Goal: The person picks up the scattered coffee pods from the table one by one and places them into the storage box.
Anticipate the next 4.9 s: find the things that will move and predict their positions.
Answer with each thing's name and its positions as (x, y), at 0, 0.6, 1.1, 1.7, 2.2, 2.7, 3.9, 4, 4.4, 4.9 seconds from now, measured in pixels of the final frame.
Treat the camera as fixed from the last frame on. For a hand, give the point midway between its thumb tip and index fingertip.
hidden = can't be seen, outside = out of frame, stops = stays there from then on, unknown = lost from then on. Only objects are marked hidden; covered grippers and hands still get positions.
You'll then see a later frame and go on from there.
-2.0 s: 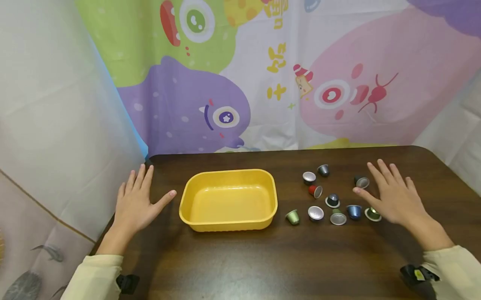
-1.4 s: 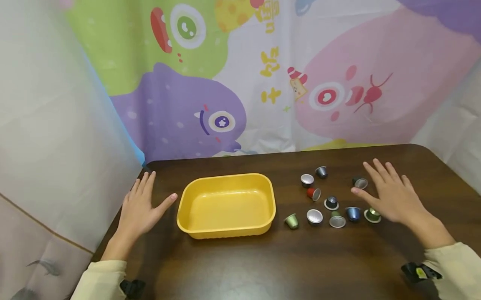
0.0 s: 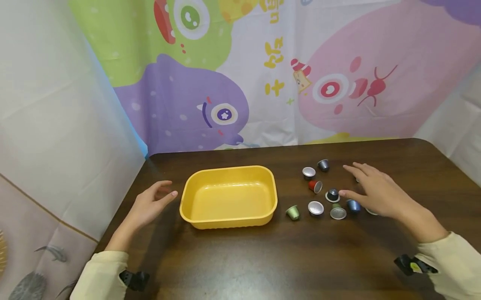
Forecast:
left hand: (176, 184) (178, 188) (184, 189) (186, 193) (186, 193) (186, 196) stops
right hand: (335, 178) (328, 180) (314, 185) (297, 195) (290, 205) (287, 213) (288, 217) (288, 215) (289, 210) (287, 204)

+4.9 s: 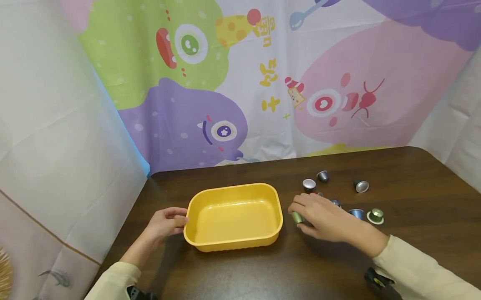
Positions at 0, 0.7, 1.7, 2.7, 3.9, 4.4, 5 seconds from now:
green coffee pod: (298, 217) (287, 207) (268, 198) (247, 196) (223, 204) (214, 210) (209, 213)
right hand: (289, 215) (279, 206) (261, 199) (243, 196) (220, 202) (212, 207) (208, 211)

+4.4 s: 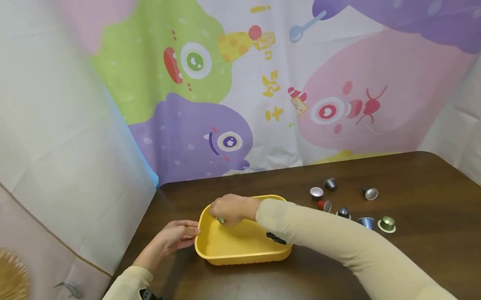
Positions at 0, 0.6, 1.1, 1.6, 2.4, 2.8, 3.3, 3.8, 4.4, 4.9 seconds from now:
right hand: (219, 216) (215, 220) (215, 220) (217, 217) (226, 214) (234, 213) (246, 214) (256, 215) (267, 214) (277, 211)

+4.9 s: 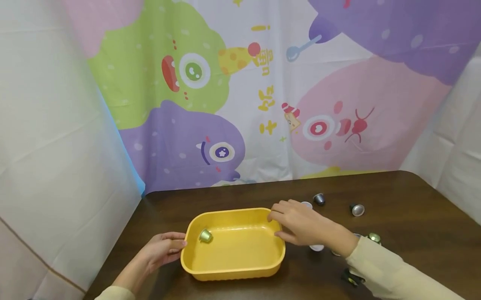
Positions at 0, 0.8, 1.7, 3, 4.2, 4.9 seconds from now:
silver-lidded coffee pod: (316, 247) (316, 247) (316, 247) (317, 243) (306, 234) (300, 227)
right hand: (268, 223) (287, 226) (303, 242) (306, 241) (297, 232) (291, 225)

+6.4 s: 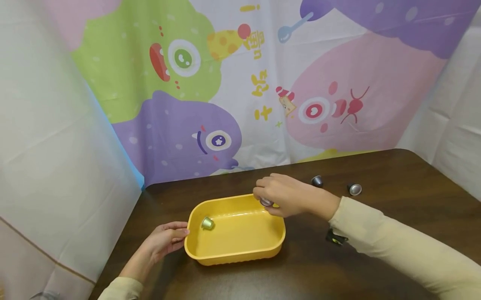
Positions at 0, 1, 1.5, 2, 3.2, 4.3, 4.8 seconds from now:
silver-lidded coffee pod: (266, 202) (244, 196) (232, 200) (222, 205) (215, 220) stops
right hand: (260, 201) (240, 197) (230, 198) (220, 203) (216, 215) (223, 215) (254, 211)

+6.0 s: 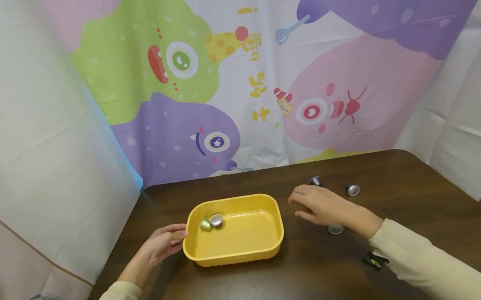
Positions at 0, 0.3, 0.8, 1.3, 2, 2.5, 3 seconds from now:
green coffee pod with silver lid: (335, 229) (335, 229) (335, 229) (335, 229) (334, 228) (331, 228) (323, 226)
right hand: (288, 206) (298, 209) (311, 214) (318, 219) (321, 222) (320, 225) (313, 222)

